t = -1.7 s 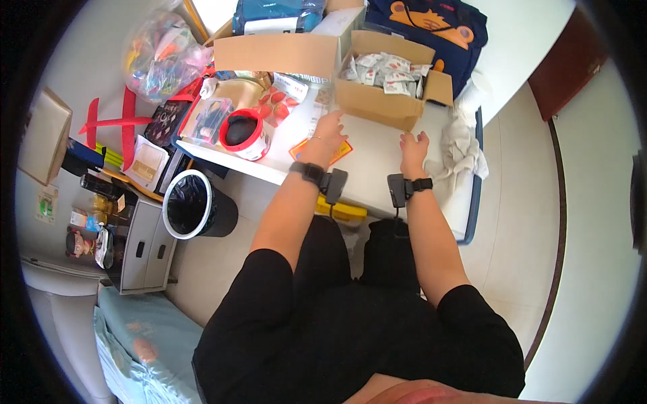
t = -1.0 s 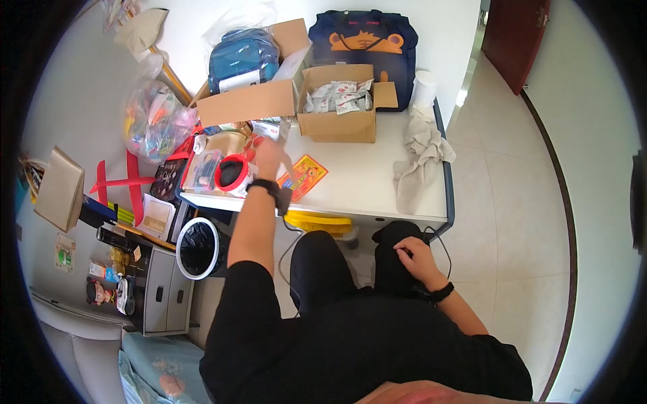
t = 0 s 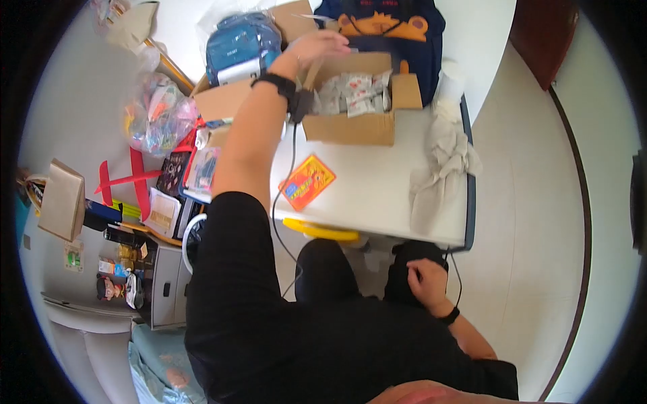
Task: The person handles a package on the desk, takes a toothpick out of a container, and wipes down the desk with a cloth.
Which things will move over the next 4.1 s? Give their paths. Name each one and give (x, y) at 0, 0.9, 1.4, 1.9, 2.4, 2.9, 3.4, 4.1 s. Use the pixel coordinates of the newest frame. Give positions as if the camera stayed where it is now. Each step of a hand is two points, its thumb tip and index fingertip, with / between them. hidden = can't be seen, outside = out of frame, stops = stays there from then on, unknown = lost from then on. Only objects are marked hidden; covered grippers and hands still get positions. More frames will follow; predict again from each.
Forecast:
orange warm patch packet: (306, 182) (309, 179) (309, 186) (309, 181) (362, 189) (392, 193) (386, 194) (387, 178)
left hand: (338, 41)/(346, 42) (306, 187)/(283, 170) (312, 203)/(297, 179) (303, 182)/(296, 180) (368, 213)/(373, 213) (363, 194)/(371, 198) (352, 192)/(362, 193) (342, 183)/(336, 182)
right hand: (412, 270)/(411, 266) (420, 310)/(420, 308) (452, 338)/(453, 337) (421, 269)/(426, 258) (383, 199)/(388, 193) (416, 181)/(421, 190) (422, 176)/(418, 179) (394, 193)/(396, 195)

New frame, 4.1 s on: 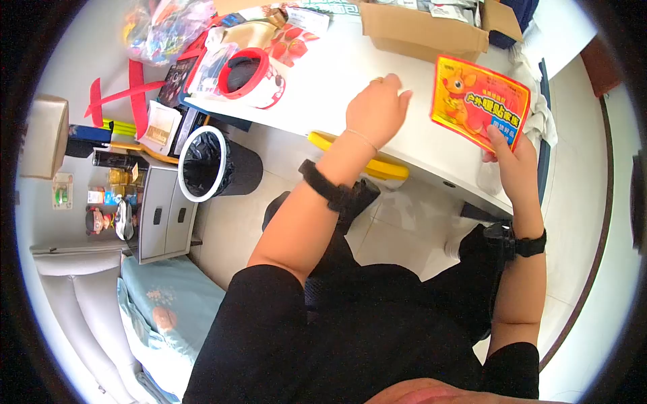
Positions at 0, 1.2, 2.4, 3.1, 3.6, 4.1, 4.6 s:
orange warm patch packet: (480, 104) (462, 134) (468, 120) (451, 101) (350, 36) (342, 11) (329, 23)
strawberry print pouch: (297, 36) (298, 37) (431, 84) (420, 115) (341, 66) (320, 29) (303, 19)
left hand: (411, 94)/(399, 92) (331, 54)/(313, 47) (445, 159)/(430, 103) (449, 185)/(457, 161) (398, 133)/(387, 135) (379, 87)/(374, 92) (407, 80)/(400, 86)
right hand: (491, 127)/(485, 130) (483, 142)/(471, 147) (474, 128)/(470, 121) (452, 128)/(451, 113) (387, 54)/(391, 49) (351, 21)/(356, 19) (335, 11)/(351, 6)

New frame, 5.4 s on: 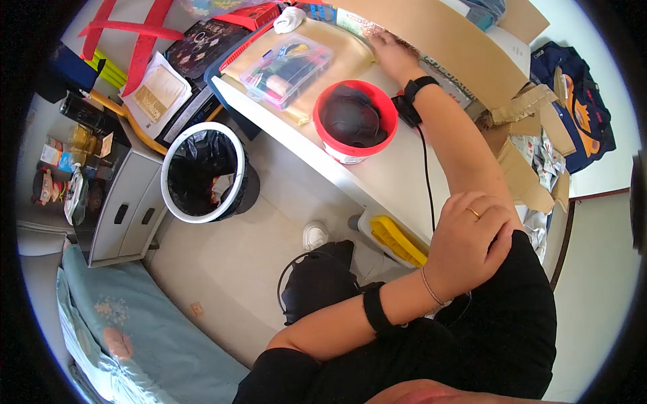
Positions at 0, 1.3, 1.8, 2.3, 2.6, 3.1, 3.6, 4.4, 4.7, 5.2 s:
gold toothpick container: hidden (494, 246) (502, 238) (505, 228) (484, 249) (513, 236) (518, 230) (534, 238) (528, 235) (525, 233)
wooden toothpick: hidden hidden hidden hidden hidden hidden (495, 239) (431, 365) (434, 384) (437, 399)
left hand: (506, 225)/(507, 218) (533, 251)/(535, 263) (536, 255)/(531, 272) (530, 241)/(524, 245) (520, 239)/(526, 249) (522, 243)/(528, 248) (525, 257)/(521, 264) (535, 340)/(521, 346) (537, 346)/(523, 351) (538, 347)/(526, 352)
right hand: (382, 44)/(372, 31) (520, 294)/(542, 272) (549, 267)/(538, 262) (549, 263)/(538, 254) (522, 286)/(542, 268) (542, 273)/(548, 256) (548, 265)/(549, 252) (558, 263)/(554, 258) (555, 262)/(551, 256) (551, 259)/(547, 254)

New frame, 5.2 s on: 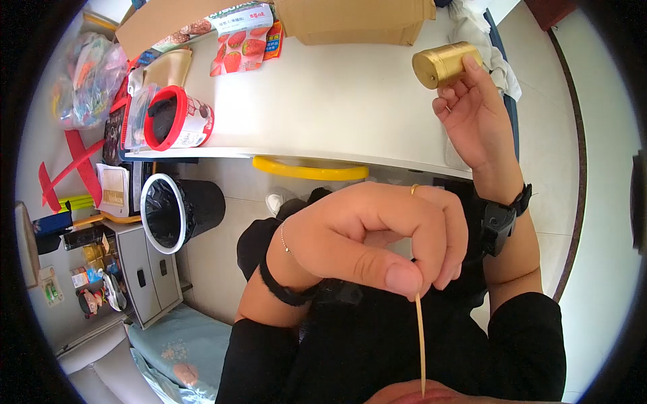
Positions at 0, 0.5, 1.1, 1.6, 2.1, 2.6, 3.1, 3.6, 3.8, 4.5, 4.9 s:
gold toothpick container: (446, 65) (434, 71) (431, 99) (433, 130) (375, 118) (354, 107) (272, 119) (216, 175) (206, 204) (163, 178) (164, 167)
wooden toothpick: (422, 343) (439, 365) stops
off-white cloth: (485, 50) (485, 50) (485, 50) (485, 50) (485, 50) (497, 119) (439, 110) (369, 85) (249, 114) (172, 63) (196, 76)
left hand: (411, 291)/(410, 296) (415, 136)/(426, 132) (437, 109)/(420, 64) (423, 122)/(416, 103) (376, 112)/(353, 97) (356, 115)/(342, 82) (280, 117)/(253, 95) (236, 173)/(212, 154) (236, 198)/(209, 178) (198, 176)/(176, 158) (202, 165)/(179, 150)
right hand: (470, 64)/(458, 61) (459, 66)/(436, 72) (420, 97)/(384, 123) (418, 106)/(392, 121) (414, 146)/(420, 116) (438, 113)/(457, 83) (435, 98)/(459, 69) (352, 109)/(367, 69) (267, 126)/(261, 97) (191, 58)/(197, 54) (211, 58)/(212, 61)

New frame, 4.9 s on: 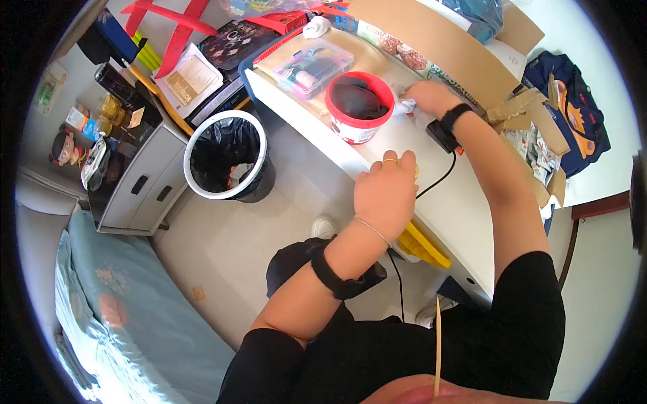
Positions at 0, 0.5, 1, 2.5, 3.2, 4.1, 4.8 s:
gold toothpick container: (414, 170) (410, 172) (406, 174) hidden (417, 76) stops
off-white cloth: (410, 105) (391, 143) (455, 222) (500, 264) (499, 250) (452, 225) (358, 132)
red and white tub: (359, 107) (359, 107) (359, 107) (359, 107) (365, 106) (426, 138) (426, 138)
clear plastic sewing box: (313, 68) (313, 68) (313, 68) (313, 68) (313, 68) (313, 68) (309, 44)
left hand: (411, 188)/(406, 161) (414, 200)/(409, 174) (413, 189)/(409, 165) (420, 79)/(410, 58) (349, 105)/(324, 87) (292, 105)/(305, 100) (304, 62)/(318, 66)
right hand: (415, 98)/(409, 99) (395, 156)/(396, 133) (459, 225)/(460, 196) (499, 269)/(512, 249) (501, 252)/(513, 232) (453, 239)/(451, 213) (360, 142)/(358, 116)

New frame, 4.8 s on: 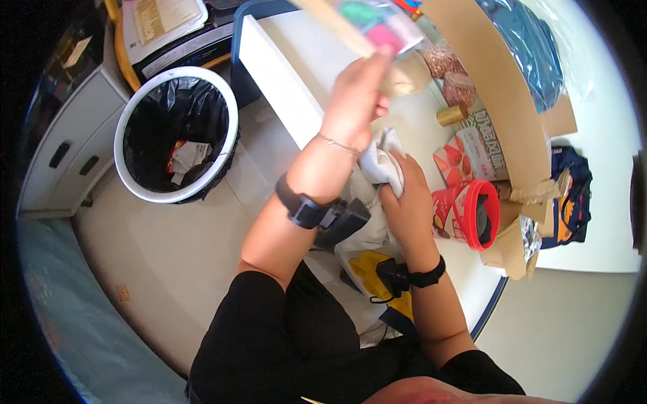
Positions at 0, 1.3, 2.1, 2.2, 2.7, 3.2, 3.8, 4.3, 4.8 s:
off-white cloth: (380, 167) (320, 32) (378, 157) (378, 149) (358, 172) (261, 70) (325, 172) (377, 223) (446, 321)
tan padded envelope: (359, 42) (393, 20) (351, 41) (353, 43) (349, 53) stops
clear plastic sewing box: (372, 22) (414, 14) (390, 31) (382, 36) stops
left hand: (375, 46)/(382, 62) (435, 75)/(398, 59) (379, 90)/(350, 74) (360, 92)/(332, 69) (336, 162)/(302, 117) (280, 118)/(268, 104) (328, 199)/(322, 180) (371, 242)/(375, 221) (438, 316)/(443, 311)
right hand: (386, 186)/(396, 151) (340, 21)/(345, 14) (375, 136)/(383, 116) (383, 144)/(387, 124) (382, 174)/(368, 149) (255, 94)/(243, 84) (309, 205)/(311, 196) (365, 253)/(361, 231) (438, 326)/(454, 307)

